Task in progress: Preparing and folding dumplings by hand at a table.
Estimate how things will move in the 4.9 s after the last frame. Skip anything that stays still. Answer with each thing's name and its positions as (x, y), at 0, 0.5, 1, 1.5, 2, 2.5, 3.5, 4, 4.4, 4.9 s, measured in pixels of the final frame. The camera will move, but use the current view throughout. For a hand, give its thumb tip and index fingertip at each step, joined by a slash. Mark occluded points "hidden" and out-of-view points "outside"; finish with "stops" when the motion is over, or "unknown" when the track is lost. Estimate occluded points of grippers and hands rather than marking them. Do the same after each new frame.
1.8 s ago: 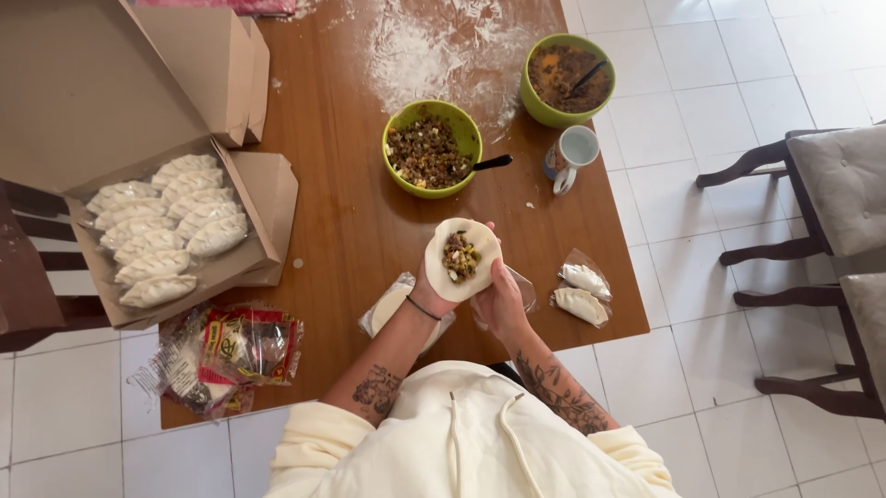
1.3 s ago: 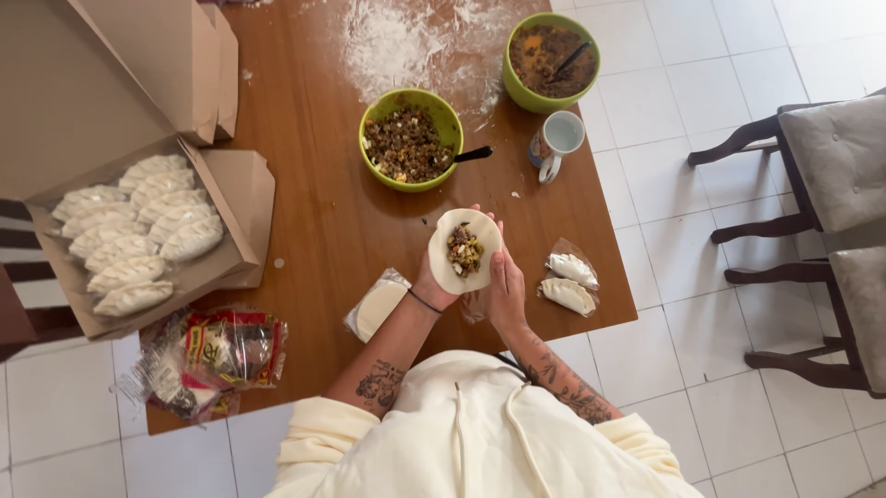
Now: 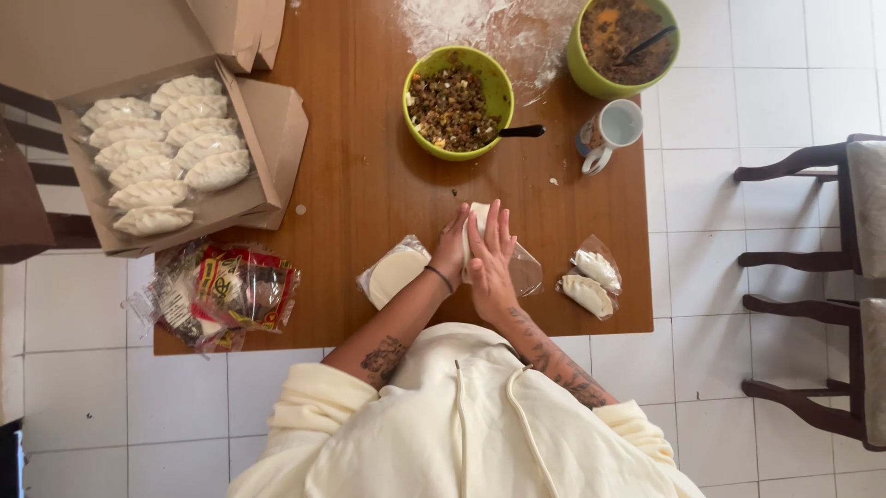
filled dough dumpling: (475, 230) (461, 261) (455, 255) (466, 254) (473, 250) (470, 250) (469, 243) stops
left hand: (459, 203)/(485, 209) (466, 219)/(490, 241) (448, 214)/(479, 238) (475, 250)/(477, 242) (485, 246)/(481, 239) (478, 243)/(473, 242) (470, 230)/(467, 229) (467, 236)/(466, 224) (455, 247)/(454, 234) (456, 243)/(453, 233)
right hand: (472, 259)/(477, 211) (496, 231)/(472, 229) (485, 231)/(476, 233) (492, 246)/(483, 239) (490, 244)/(489, 242) (480, 246)/(481, 233) (477, 233)/(478, 231) (476, 239)/(476, 232) (487, 231)/(480, 233) (488, 229)/(481, 231)

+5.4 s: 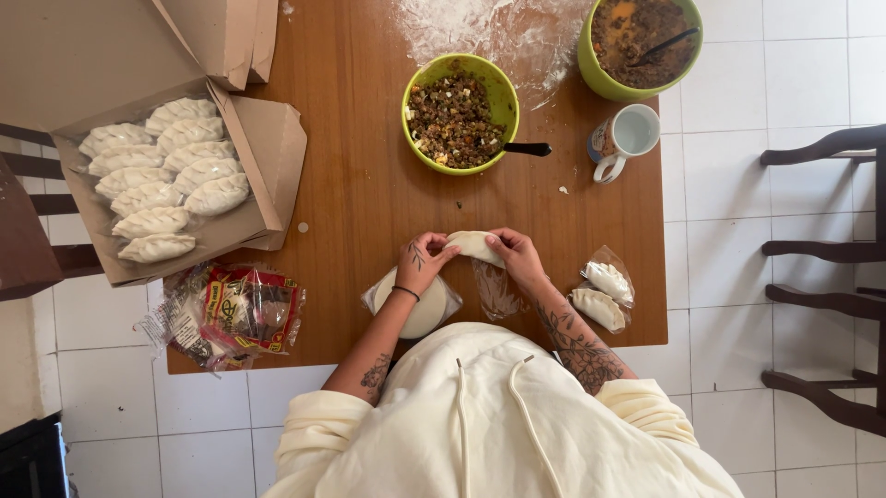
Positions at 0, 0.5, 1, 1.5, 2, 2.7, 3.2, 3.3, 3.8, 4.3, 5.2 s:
filled dough dumpling: (475, 246) (475, 251) (473, 261) (466, 260) (465, 257) (456, 262) (476, 264) (476, 263) (482, 265) (478, 263) (460, 246)
clear plastic separator sheet: (504, 288) (504, 288) (504, 288) (504, 288) (504, 288) (504, 288) (504, 288) (504, 288) (506, 284) (507, 275) (479, 267)
left hand: (457, 249)/(444, 243) (462, 250)/(457, 246) (461, 248)/(456, 235) (461, 250)/(461, 244) (448, 260)/(447, 252) (453, 266)/(449, 242) (467, 269)/(466, 251) (466, 259)/(467, 252) (481, 283)/(485, 248) (470, 273)/(473, 254) (458, 260)/(456, 235)
right hand: (488, 236)/(482, 238) (487, 239)/(480, 242) (471, 251)/(468, 239) (467, 251)/(469, 246) (467, 246)/(469, 243) (458, 255)/(459, 249) (497, 235)/(492, 223) (509, 238)/(506, 229) (513, 259)/(510, 246) (520, 251)/(530, 238) (500, 265)/(505, 258)

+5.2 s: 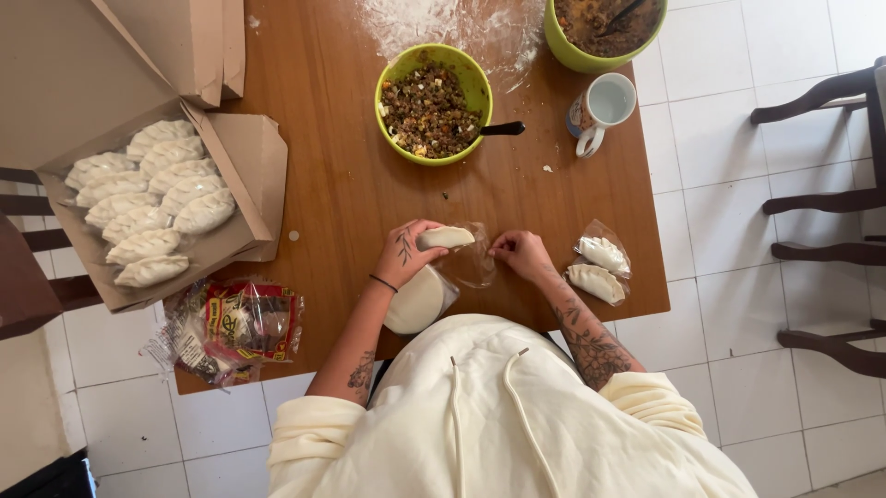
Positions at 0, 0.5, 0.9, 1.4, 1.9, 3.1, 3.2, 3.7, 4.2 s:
filled dough dumpling: (446, 238) (449, 231) (435, 227) (456, 228) (456, 230) (463, 238) (464, 239) (467, 241) (468, 246)
clear plastic separator sheet: (469, 257) (472, 231) (520, 229) (532, 232) stops
left hand: (445, 252)/(441, 228) (453, 245)/(445, 226) (438, 240)/(427, 221) (461, 242)/(457, 218) (464, 224)/(455, 219) (469, 228)/(463, 218) (467, 229)/(462, 222) (466, 231)/(462, 229) (462, 237)/(468, 235)
right hand: (491, 253)/(496, 245) (499, 230)/(498, 221) (538, 215)/(538, 210) (480, 227)/(477, 214) (474, 228)/(471, 226) (477, 232)/(477, 226) (478, 231)/(479, 227) (473, 236)/(479, 233) (472, 242)/(476, 230)

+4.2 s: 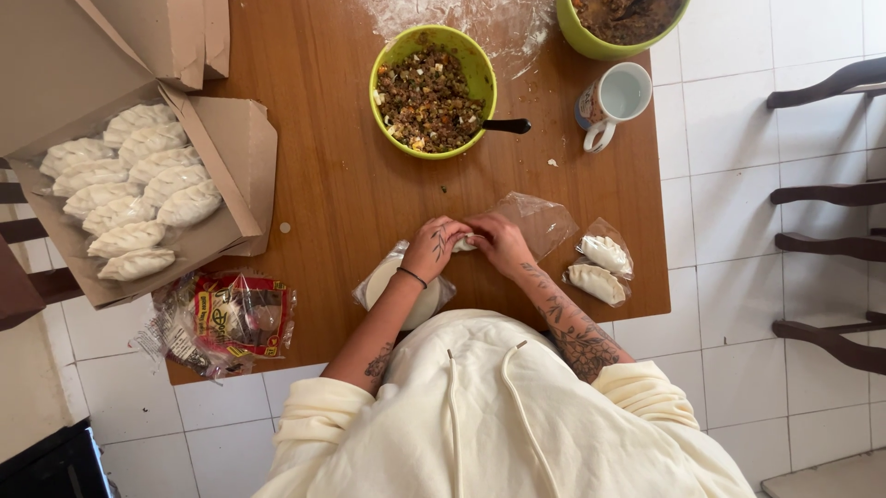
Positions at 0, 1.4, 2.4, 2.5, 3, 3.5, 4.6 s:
left hand: (459, 234)/(466, 231) (461, 237)/(469, 231) (451, 229)/(449, 227) (448, 232)/(451, 227) (444, 241)/(458, 232) (442, 237)/(440, 228) (443, 232)/(448, 223)

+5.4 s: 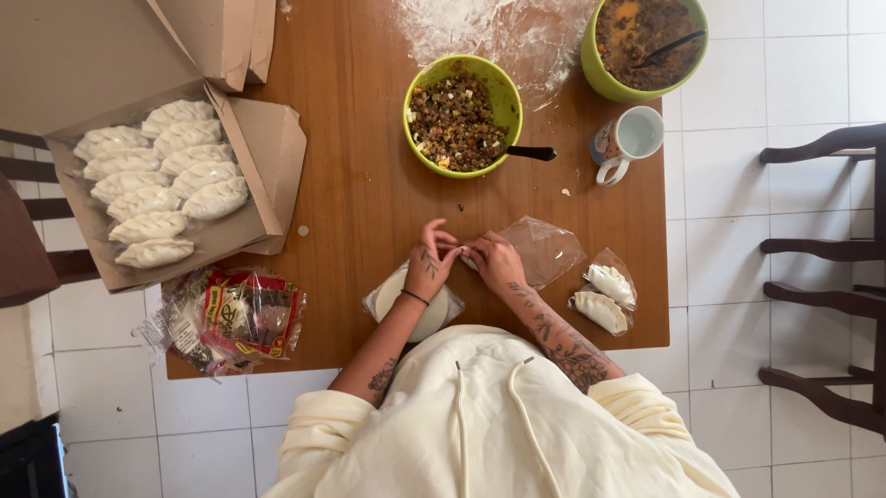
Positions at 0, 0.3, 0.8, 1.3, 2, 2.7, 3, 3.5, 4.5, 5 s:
filled dough dumpling: (469, 257) (471, 255) (482, 264) (562, 275) (535, 262) (529, 267) (529, 268) (525, 272) (529, 231) (501, 224)
clear plastic separator sheet: (541, 252) (541, 252) (541, 252) (541, 252) (549, 225) (526, 227) (530, 230) (534, 224) (501, 222) (513, 226)
left hand: (459, 248)/(448, 222) (473, 268)/(459, 230) (489, 269)/(472, 235) (522, 211)/(513, 188) (537, 196)/(532, 179) (515, 183)/(491, 184) (522, 201)/(498, 217) (518, 176)/(514, 184) (483, 229)/(471, 226) (481, 221)/(480, 228)
right hand: (464, 253)/(466, 243) (470, 246)/(470, 240) (498, 250)/(485, 264) (574, 252)/(550, 247) (541, 240)/(530, 238) (533, 242)/(523, 240) (531, 244)/(522, 242) (528, 247)/(518, 245) (529, 231)/(537, 205) (496, 231)/(515, 211)

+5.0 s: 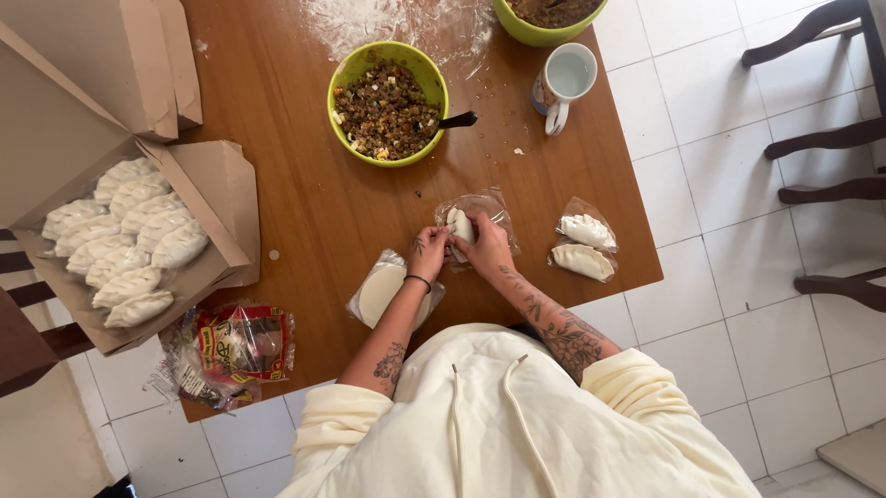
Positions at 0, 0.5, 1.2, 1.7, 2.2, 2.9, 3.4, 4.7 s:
filled dough dumpling: (460, 228) (455, 237) (442, 228) (449, 238) (449, 242) (447, 239) (448, 235) (235, 268)
clear plastic separator sheet: (476, 225) (465, 230) (442, 226) (444, 236) (448, 246) (445, 240) (445, 233) (235, 270)
left hand: (445, 227)/(448, 234) (452, 231)/(438, 236) (445, 237)/(437, 237) (436, 228)/(431, 237) (456, 208)/(444, 207) (424, 204)/(416, 201) (461, 249)/(441, 230) (313, 342)/(320, 320)
right hand: (452, 239)/(467, 214) (488, 235)/(505, 222) (445, 242)/(451, 228) (439, 284)/(429, 262) (466, 275)/(463, 257) (462, 273)/(460, 262) (467, 216)/(459, 218) (256, 269)/(241, 240)

